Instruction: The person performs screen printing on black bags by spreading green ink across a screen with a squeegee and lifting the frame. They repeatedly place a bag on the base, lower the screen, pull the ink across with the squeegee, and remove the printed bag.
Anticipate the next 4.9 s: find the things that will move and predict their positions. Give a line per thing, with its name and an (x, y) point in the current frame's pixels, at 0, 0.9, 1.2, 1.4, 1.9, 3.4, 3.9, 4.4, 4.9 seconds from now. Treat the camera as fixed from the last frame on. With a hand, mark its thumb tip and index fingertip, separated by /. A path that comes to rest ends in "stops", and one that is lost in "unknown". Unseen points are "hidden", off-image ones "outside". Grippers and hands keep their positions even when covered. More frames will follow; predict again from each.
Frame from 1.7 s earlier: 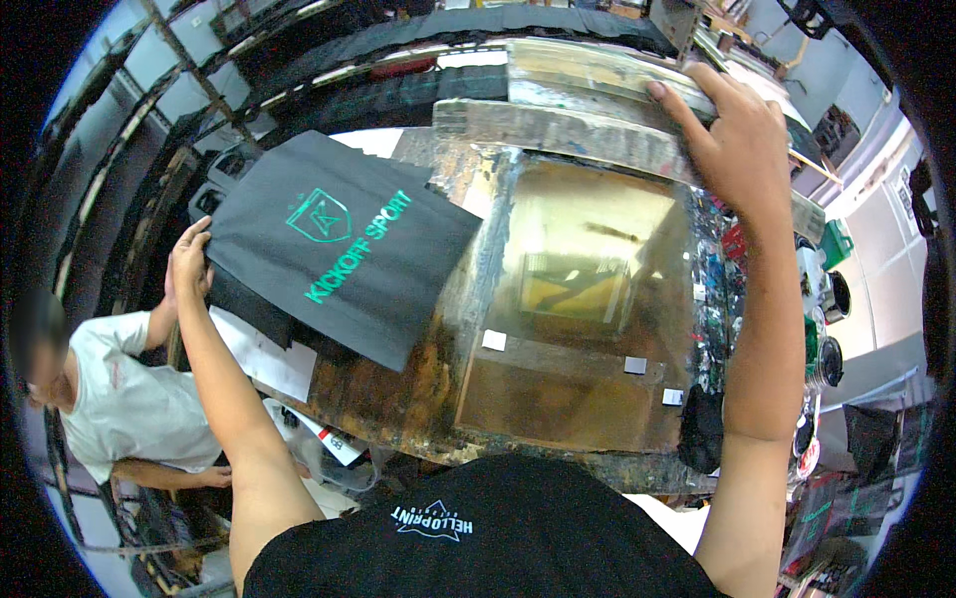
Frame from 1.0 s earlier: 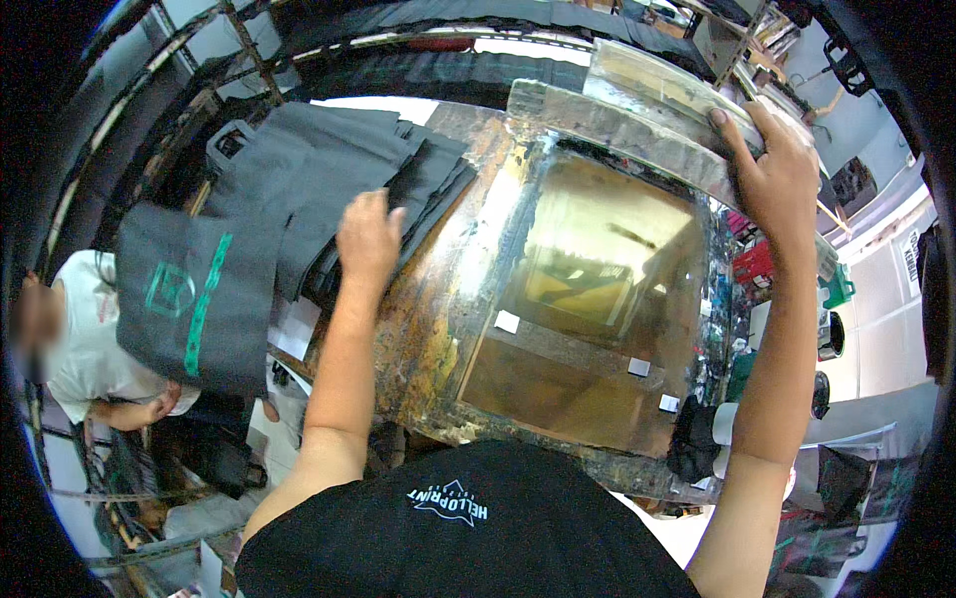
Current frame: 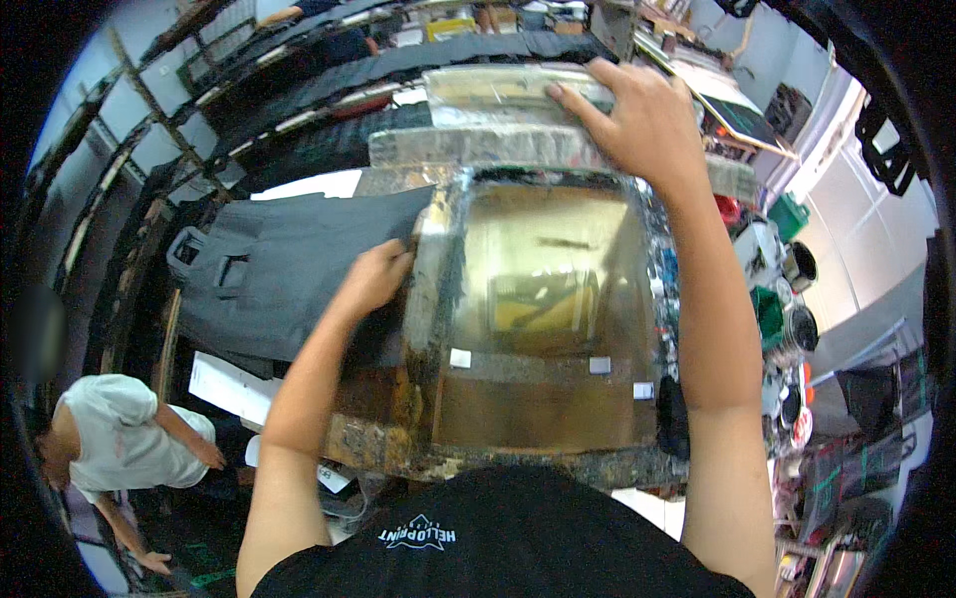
wooden screen printing frame: (556, 149) (581, 169) (581, 172) (567, 176) (544, 269) stops
wooden squeegee: (545, 90) (501, 117) (515, 142) (524, 159) (545, 201) (537, 177) (540, 179) (541, 192) (537, 293)
black tote bag: (321, 269) (547, 269) (553, 281) (549, 284) (538, 319) stops
left hand: (408, 258)/(399, 260) (601, 333)/(592, 286) (611, 347)/(601, 300) (614, 347)/(602, 300) (443, 280)/(419, 238) (467, 398)/(425, 344) (491, 267)/(463, 210) (531, 196)/(503, 183) (529, 303)/(497, 289)
right hand: (557, 95)/(599, 82) (551, 75)/(602, 98) (550, 80)/(594, 89) (554, 84)/(594, 86) (566, 223)/(593, 182) (561, 191)/(553, 157) (561, 184)/(555, 161) (565, 194)/(556, 180) (575, 297)/(565, 284)

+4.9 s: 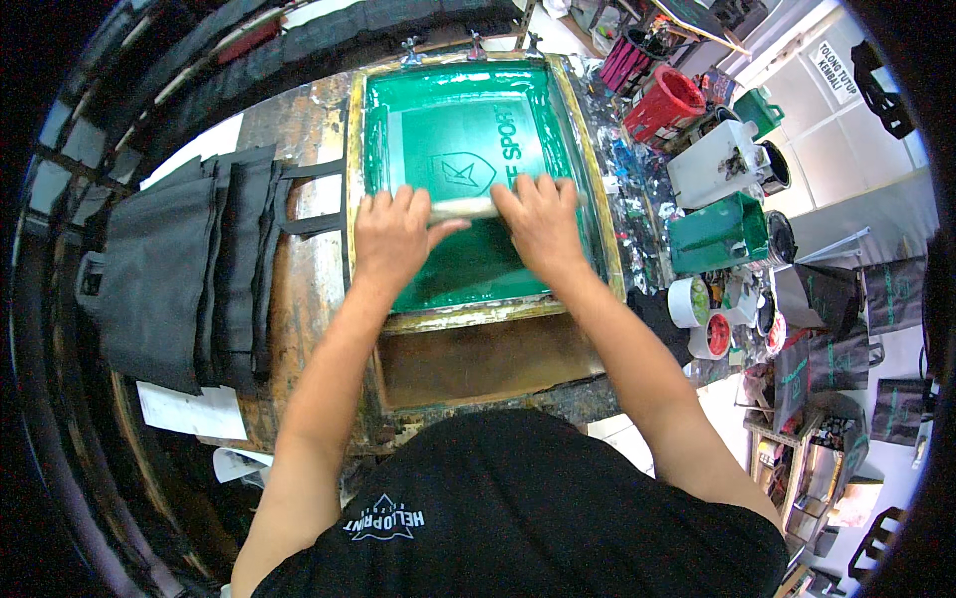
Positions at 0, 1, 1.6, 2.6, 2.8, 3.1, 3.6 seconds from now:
wooden screen printing frame: (475, 187) (475, 187) (494, 140) (474, 42) (474, 45) (480, 42) (465, 27)
wooden squeegee: (466, 211) (479, 287) (479, 140) outside outside outside outside
black tote bag: (473, 268) (473, 268) (473, 268) (388, 214) (256, 257) (181, 303) (142, 441)
left hand: (459, 225)/(416, 216) (392, 336)/(361, 300) (310, 242)/(255, 206) (196, 220)/(201, 192) (107, 303)/(110, 278) (97, 393)/(97, 380) (244, 262)/(239, 259)
right hand: (514, 209)/(500, 195) (514, 298)/(500, 271) (479, 156)/(519, 94) outside outside outside outside

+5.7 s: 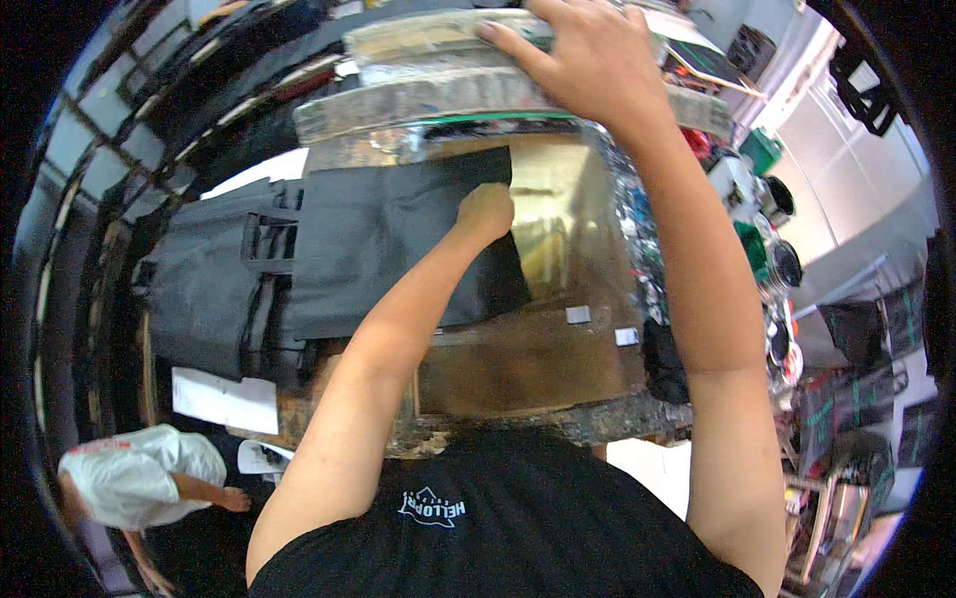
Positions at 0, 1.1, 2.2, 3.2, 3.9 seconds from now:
wooden screen printing frame: (508, 102) (516, 102) (503, 226) stops
wooden squeegee: (485, 39) hidden (509, 288) (490, 122) (496, 142)
black tote bag: (403, 247) (514, 232) hidden hidden hidden
left hand: (503, 202)/(500, 204) (565, 298)/(548, 257) (447, 351)/(393, 307) (444, 344)/(394, 288) (485, 150)/(452, 140)
right hand: (488, 30)/(544, 24) (488, 12)/(543, 16) (546, 303)/(534, 261) (514, 131)/(502, 103) (517, 156)/(508, 130)

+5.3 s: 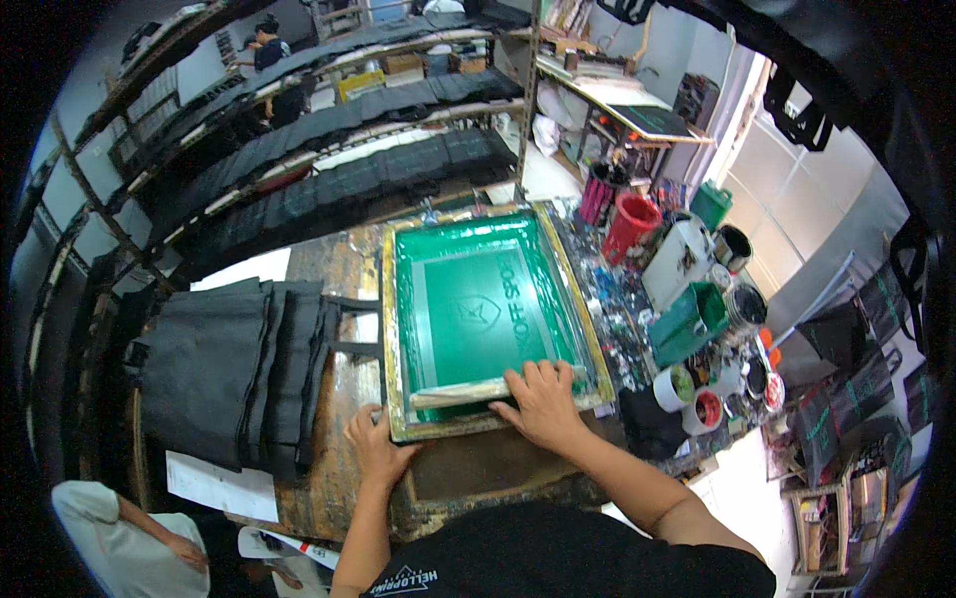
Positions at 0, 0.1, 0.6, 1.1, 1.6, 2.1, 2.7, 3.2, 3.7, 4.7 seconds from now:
wooden screen printing frame: (490, 317) (487, 319) (484, 273) (486, 235) (486, 239) (478, 240) (442, 231) (452, 223) (469, 222) (478, 230)
wooden squeegee: (496, 389) (495, 387) (477, 272) (464, 192) (469, 197) (466, 189) (444, 172) (447, 171) (458, 168) (460, 178)
black tote bag: hidden hidden (472, 368) (485, 331) (395, 338) (231, 387) (234, 414) (234, 414) (234, 414) hidden
left hand: (423, 443)/(391, 408) (422, 444)/(390, 409) (378, 359)/(330, 328) (395, 389)/(378, 362) (253, 318)/(249, 290) (141, 444)/(129, 432) (398, 375)/(388, 367) (253, 387)/(233, 383) (223, 370)/(215, 373) (205, 350)/(200, 358)
right hand: (497, 407)/(511, 377) (495, 404)/(512, 375) (475, 282)/(518, 262) (457, 193)/(502, 182) (457, 189)/(500, 179) (462, 183)/(508, 171) (469, 171)/(517, 162) (459, 165)/(509, 158) (457, 162)/(504, 150) (454, 168)/(499, 161)

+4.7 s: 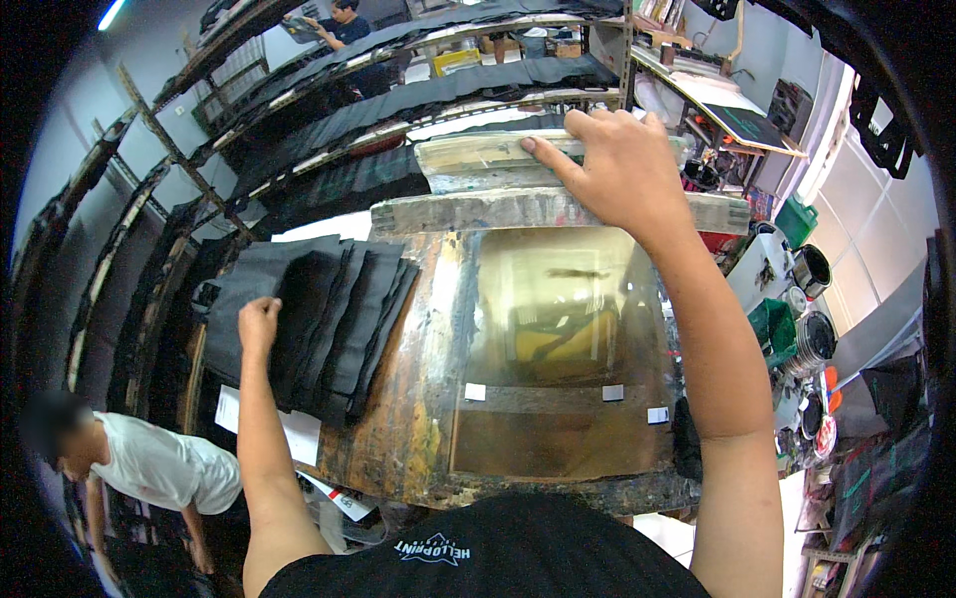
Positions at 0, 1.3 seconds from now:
wooden squeegee: (541, 155) (477, 153)
black tote bag: (261, 306) (562, 291)
left hand: (277, 296)/(271, 303) (569, 371)/(569, 338)
right hand: (534, 145)/(582, 143) (523, 112)/(584, 137)

